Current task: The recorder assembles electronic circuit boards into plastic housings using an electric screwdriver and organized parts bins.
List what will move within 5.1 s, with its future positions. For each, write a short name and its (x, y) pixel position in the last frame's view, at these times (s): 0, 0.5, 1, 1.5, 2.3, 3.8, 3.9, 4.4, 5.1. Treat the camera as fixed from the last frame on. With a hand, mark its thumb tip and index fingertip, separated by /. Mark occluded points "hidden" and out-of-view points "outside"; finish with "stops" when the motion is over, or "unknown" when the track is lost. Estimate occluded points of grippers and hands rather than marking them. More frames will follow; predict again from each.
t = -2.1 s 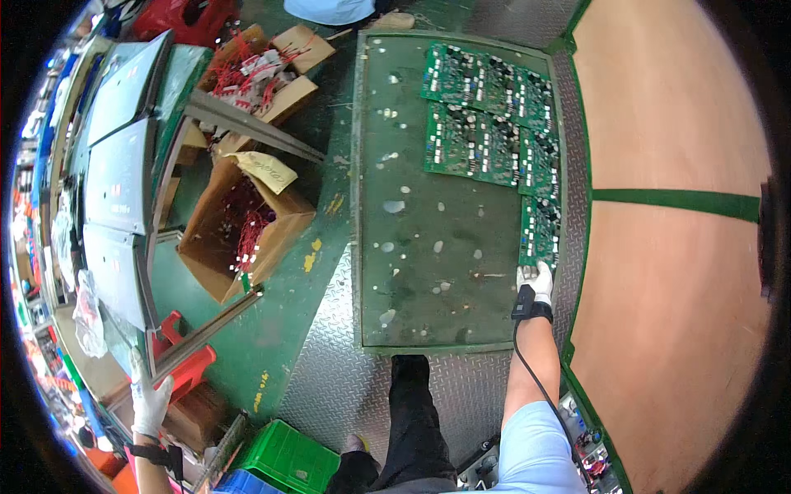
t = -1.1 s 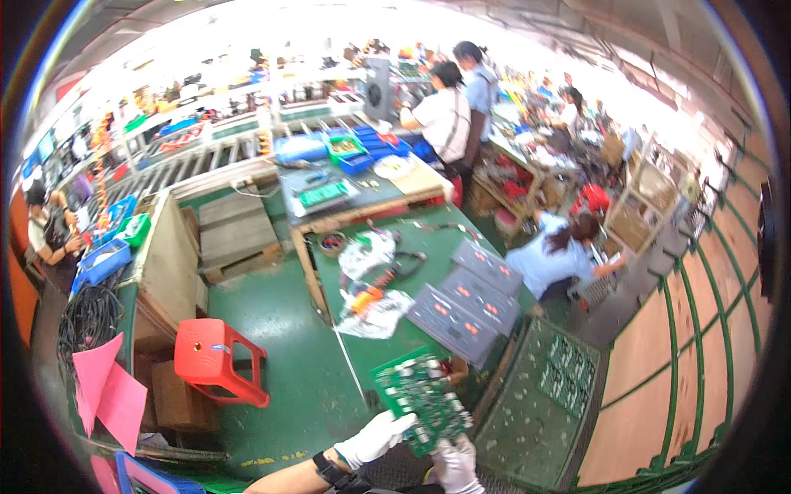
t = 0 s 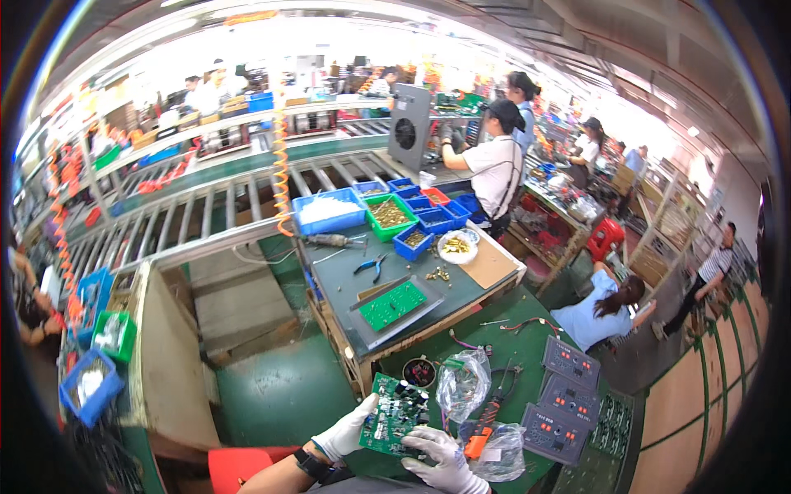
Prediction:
green circuit board with components: (395, 416) (433, 344) (453, 335) (460, 319) (401, 288) stops
gray plastic housing panel with green board: (394, 309) (394, 309) (394, 322) (368, 285) (373, 290) (386, 289) stops
left hand: (373, 392)/(399, 398) (349, 323)/(344, 319) (361, 318)/(358, 334) (337, 276)/(332, 295) (361, 282)/(352, 298) (374, 261)/(374, 282) stops
right hand: (405, 462)/(407, 442) (443, 369)/(449, 360) (464, 349)/(467, 346) (467, 334)/(472, 334) (402, 295)/(408, 289) stops

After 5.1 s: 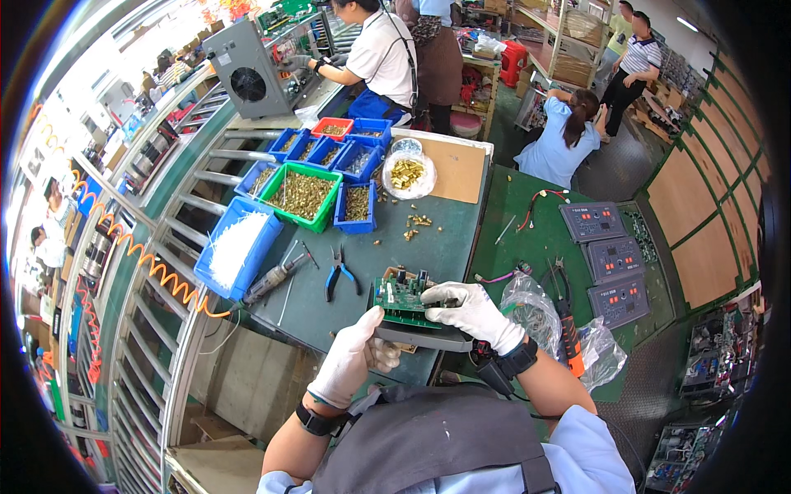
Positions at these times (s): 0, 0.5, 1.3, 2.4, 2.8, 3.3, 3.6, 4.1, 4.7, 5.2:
green circuit board with components: (409, 294) (410, 293) (407, 297) (398, 314) (398, 308) stops
gray plastic housing panel with green board: (418, 330) (420, 328) (418, 329) (401, 328) (401, 317) stops
orange and black electric screwdriver: (570, 341) (570, 341) (570, 341) (570, 341) (570, 341) (570, 334) (574, 337) (485, 360) (477, 312) (533, 321)
clear plastic bag: (597, 352) (597, 352) (597, 352) (597, 352) (597, 352) (597, 352) (598, 354) (494, 336) (466, 362) (521, 309)
left hand: (374, 309)/(396, 334) (377, 311)/(399, 326) (375, 309)/(396, 329) (376, 364)/(388, 355) (375, 357)/(382, 352) (327, 366)/(333, 364) (337, 368)/(337, 363) (425, 365)/(426, 351) (420, 337)/(416, 334) (450, 343)/(446, 335)
right hand: (430, 315)/(424, 299) (432, 316)/(426, 302) (428, 315)/(411, 298) (397, 353)/(399, 326) (398, 356)/(396, 325) (566, 334)/(568, 328) (565, 339)/(577, 327) (493, 382)/(489, 346) (471, 373)/(517, 356) (536, 342)/(545, 332)

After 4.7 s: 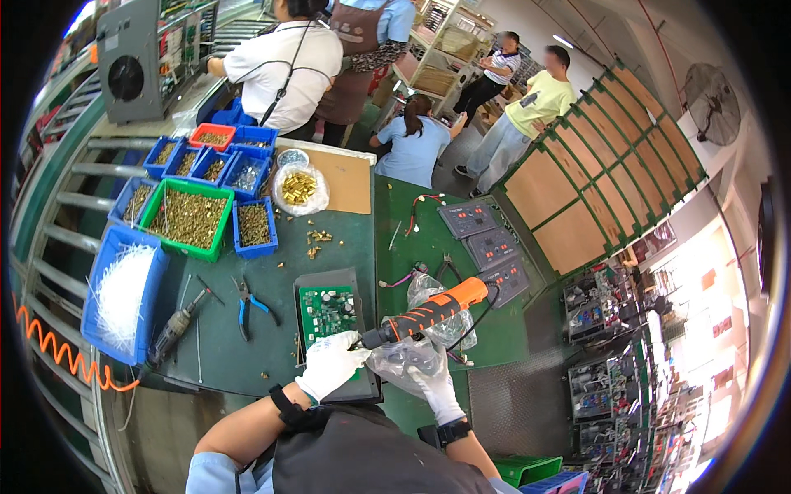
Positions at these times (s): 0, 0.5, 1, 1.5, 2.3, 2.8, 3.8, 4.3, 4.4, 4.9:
orange and black electric screwdriver: (426, 315) (468, 310) (477, 351) (530, 340) (517, 345) (524, 347) (516, 329) (521, 328) (515, 329) (484, 340)
clear plastic bag: (405, 362) (433, 304) (459, 283) stops
left hand: (368, 352)/(359, 351) (398, 349)/(388, 343) (411, 369)/(406, 363) (314, 322)/(319, 307) (298, 349)/(301, 338) (292, 358)/(292, 352) (344, 354)/(355, 359) (353, 353)/(359, 354) (352, 345)/(353, 333) (346, 374)/(343, 323)
right hand: (410, 370)/(441, 345) (452, 328)/(457, 318) (456, 375)/(460, 345) (544, 337)/(550, 299) (524, 341)/(535, 301) (533, 345)/(543, 306) (535, 328)/(533, 280) (536, 325)/(536, 279) (527, 329)/(531, 280) (454, 352)/(463, 332)

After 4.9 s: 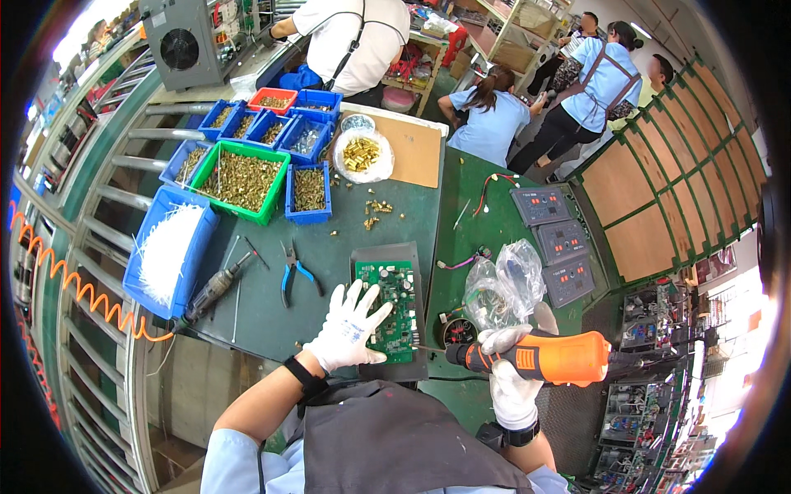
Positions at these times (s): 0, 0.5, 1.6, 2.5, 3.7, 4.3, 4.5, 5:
orange and black electric screwdriver: (531, 357) (524, 353) (542, 386) (573, 363) (576, 356) (583, 363) (578, 370) (577, 352)
left hand: (383, 357)/(389, 303) (384, 356)/(391, 304) (315, 308)/(315, 298) (374, 333)/(378, 324) (391, 361)/(381, 363) (387, 341)/(388, 351) (382, 342)/(385, 354) (387, 334)/(401, 344)
right hand: (495, 364)/(511, 343) (473, 356)/(491, 336) (499, 412)/(508, 367) (564, 378)/(563, 345) (581, 362)/(570, 346) (584, 382)/(577, 356) (554, 395)/(590, 306) (586, 355)/(586, 325)

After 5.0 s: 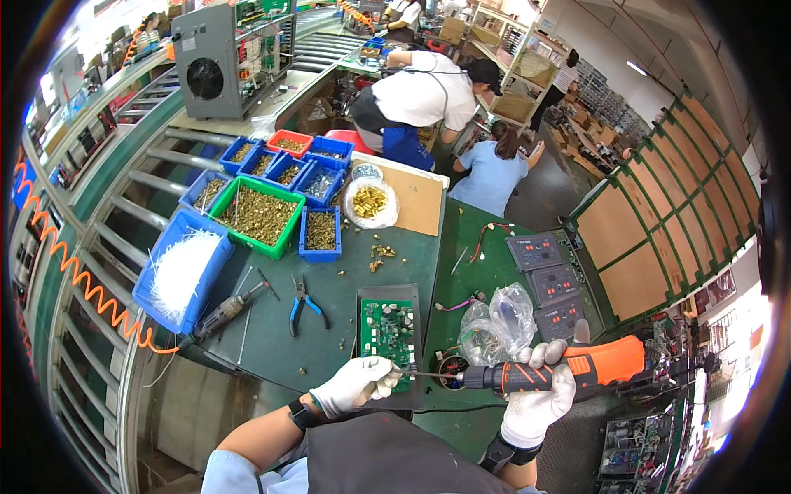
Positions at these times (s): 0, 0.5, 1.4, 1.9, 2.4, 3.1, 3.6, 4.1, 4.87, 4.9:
orange and black electric screwdriver: (556, 370) (503, 377) (446, 396) (501, 402) (527, 376) (537, 365) (522, 335) (458, 285) (442, 273) (440, 273)
left hand: (385, 362)/(398, 372) (354, 367)/(346, 369) (373, 387)/(358, 397) (340, 353)/(341, 347) (343, 346)/(341, 340) (364, 360)/(379, 364) (368, 344)/(383, 353) (320, 359)/(329, 367) (353, 328)/(351, 319) (354, 328)/(353, 319)
right hand: (564, 372)/(563, 348) (476, 379)/(489, 361) (396, 400)/(420, 365) (442, 419)/(474, 362) (512, 388)/(534, 331) (547, 375)/(537, 341) (502, 345)/(508, 310) (423, 285)/(458, 243) (401, 283)/(420, 251) (399, 286)/(418, 252)

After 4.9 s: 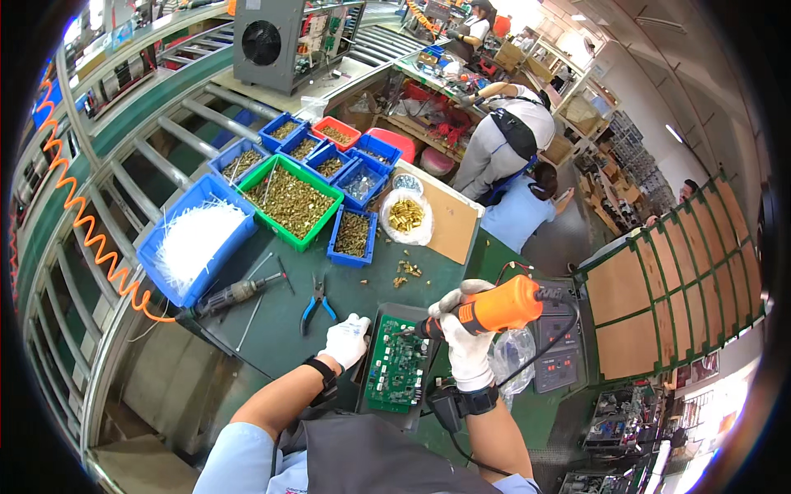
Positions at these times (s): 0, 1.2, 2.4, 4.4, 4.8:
orange and black electric screwdriver: (483, 312) (560, 387) (528, 330) (533, 388) (510, 400)
left hand: (366, 336)/(366, 326) (390, 353)/(395, 363) unknown
right hand: (440, 315)/(467, 287) (572, 389)/(572, 365) (510, 322)/(542, 297) (545, 388)/(536, 385) (522, 397)/(511, 394)

